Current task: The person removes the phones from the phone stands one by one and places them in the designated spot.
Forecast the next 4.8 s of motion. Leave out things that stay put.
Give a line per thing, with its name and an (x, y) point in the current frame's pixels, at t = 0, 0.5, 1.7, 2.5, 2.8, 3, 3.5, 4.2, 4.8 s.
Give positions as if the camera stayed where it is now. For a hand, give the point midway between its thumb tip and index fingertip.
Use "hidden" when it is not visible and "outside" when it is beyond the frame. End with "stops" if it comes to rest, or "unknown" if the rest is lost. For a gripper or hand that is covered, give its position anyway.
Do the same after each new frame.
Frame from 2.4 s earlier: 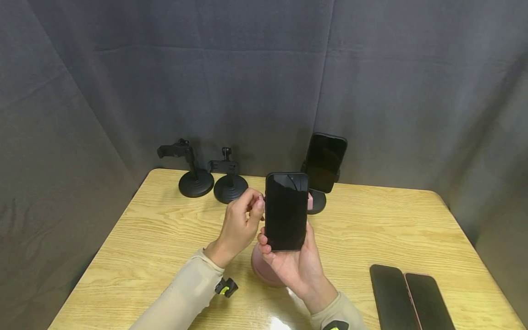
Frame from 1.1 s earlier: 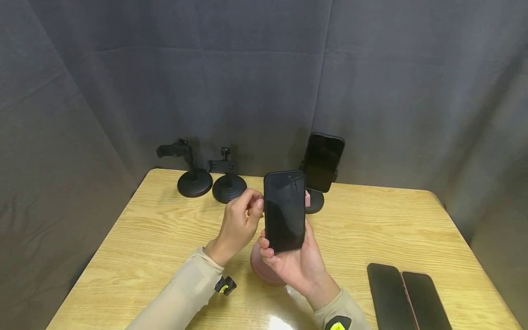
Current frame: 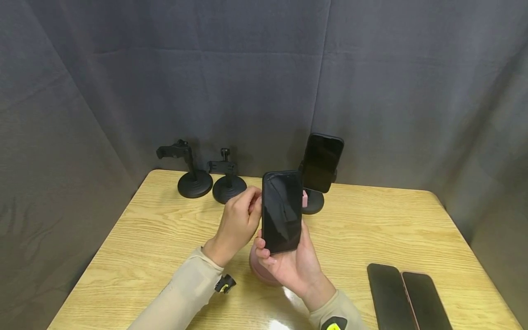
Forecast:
black smartphone: (282, 212) (280, 211) (285, 222) (297, 224) (308, 226) (318, 228) (339, 229) (345, 231) (342, 235)
pink phone stand: (274, 249) (273, 249) (273, 246) (276, 237) stops
right hand: (282, 213) (280, 214) (290, 219) (298, 218) (308, 216) (320, 217) (341, 216) (349, 217) (347, 220)

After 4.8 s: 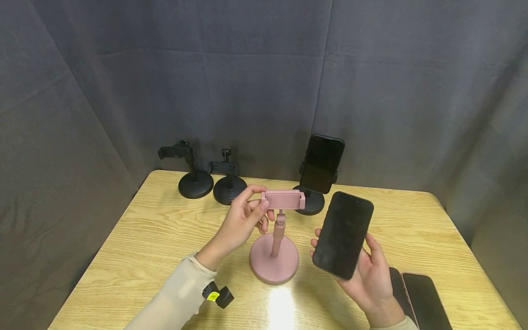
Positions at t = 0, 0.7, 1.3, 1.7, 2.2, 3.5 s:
black smartphone: (343, 236) (343, 236) (343, 237) (346, 236) (350, 237) (356, 252)
pink phone stand: (279, 235) (279, 235) (277, 233) (275, 226) (273, 213) (273, 188)
left hand: (271, 196) (273, 195) (274, 192) (272, 186) (268, 173) (266, 152)

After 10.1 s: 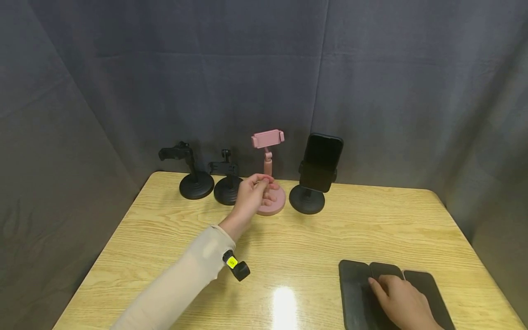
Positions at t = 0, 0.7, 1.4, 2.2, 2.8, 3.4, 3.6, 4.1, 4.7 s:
left hand: (271, 179) (278, 200) (288, 215) (295, 204) (294, 193) (293, 181) (292, 178) (291, 170) (295, 164)
right hand: (368, 282) (356, 263) (348, 250) (340, 229) (338, 220) (339, 204) (339, 199) (343, 186) (341, 175)

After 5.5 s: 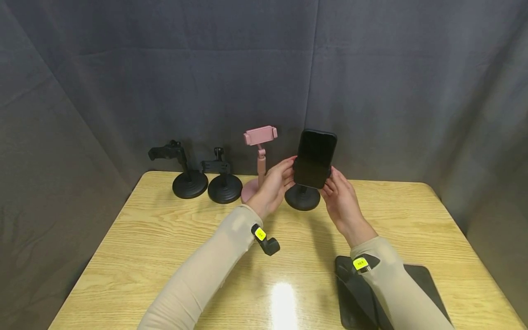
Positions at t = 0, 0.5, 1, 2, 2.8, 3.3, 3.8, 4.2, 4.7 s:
black smartphone: (315, 159) (315, 159) (315, 161) (313, 166) (301, 169) (291, 176) (287, 185) (284, 191) (283, 197)
black round-base phone stand: (304, 190) (304, 189) (303, 193) (298, 208) (287, 216) (279, 223) (275, 229) (274, 234) (272, 237)
left hand: (295, 160) (297, 161) (296, 164) (293, 170) (282, 175) (272, 180) (270, 189) (269, 197) (268, 201)
right hand: (325, 166) (322, 165) (322, 166) (322, 171) (314, 176) (305, 180) (300, 189) (298, 195) (295, 199)

